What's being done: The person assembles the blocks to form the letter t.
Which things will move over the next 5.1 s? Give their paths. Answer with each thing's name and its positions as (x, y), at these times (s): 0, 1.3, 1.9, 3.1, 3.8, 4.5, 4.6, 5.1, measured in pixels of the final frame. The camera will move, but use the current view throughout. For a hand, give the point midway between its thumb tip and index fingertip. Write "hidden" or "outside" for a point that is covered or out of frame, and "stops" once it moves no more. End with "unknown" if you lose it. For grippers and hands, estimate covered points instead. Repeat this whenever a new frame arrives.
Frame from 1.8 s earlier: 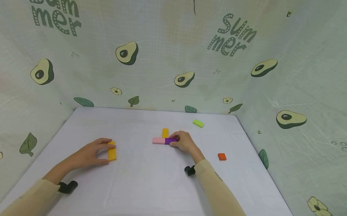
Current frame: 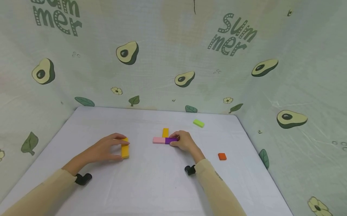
long yellow block: (125, 149) (155, 153) (162, 154) (163, 154) stops
left hand: (124, 154) (156, 158) (162, 160) stops

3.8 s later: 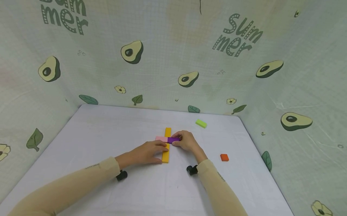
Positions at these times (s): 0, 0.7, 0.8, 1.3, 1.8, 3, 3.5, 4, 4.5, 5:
right hand: (172, 141) (172, 142) (172, 142) (172, 141) (172, 142) (180, 144) (195, 149) (214, 154) (225, 160) (228, 161)

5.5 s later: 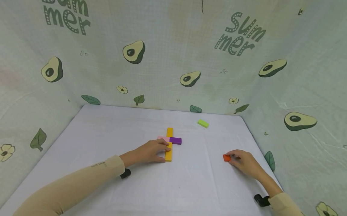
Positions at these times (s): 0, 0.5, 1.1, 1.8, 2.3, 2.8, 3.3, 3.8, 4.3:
red-orange square block: (227, 158) (227, 158) (227, 158) (213, 162) (197, 166) (185, 166) (176, 165) (173, 166) (172, 166)
right hand: (231, 161) (232, 162) (231, 162) (216, 166) (199, 170) (186, 170) (177, 169) (173, 171) (172, 170)

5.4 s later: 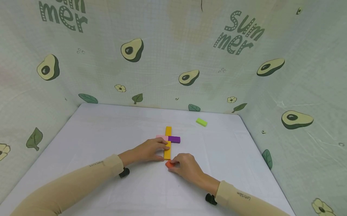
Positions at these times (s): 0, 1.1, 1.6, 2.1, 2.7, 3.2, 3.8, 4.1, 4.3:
right hand: (169, 169) (170, 169) (177, 162) (193, 142) (205, 124) (204, 121) (205, 122) (204, 124) (203, 125)

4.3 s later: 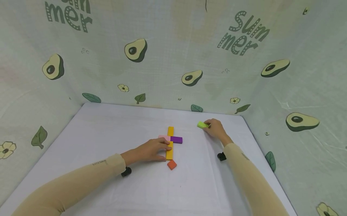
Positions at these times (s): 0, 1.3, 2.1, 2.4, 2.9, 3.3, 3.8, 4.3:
lime green rectangular block: (203, 125) (196, 142) (189, 161) (187, 166) (185, 169) stops
right hand: (206, 126) (198, 144) (192, 165) (189, 169) (186, 173) stops

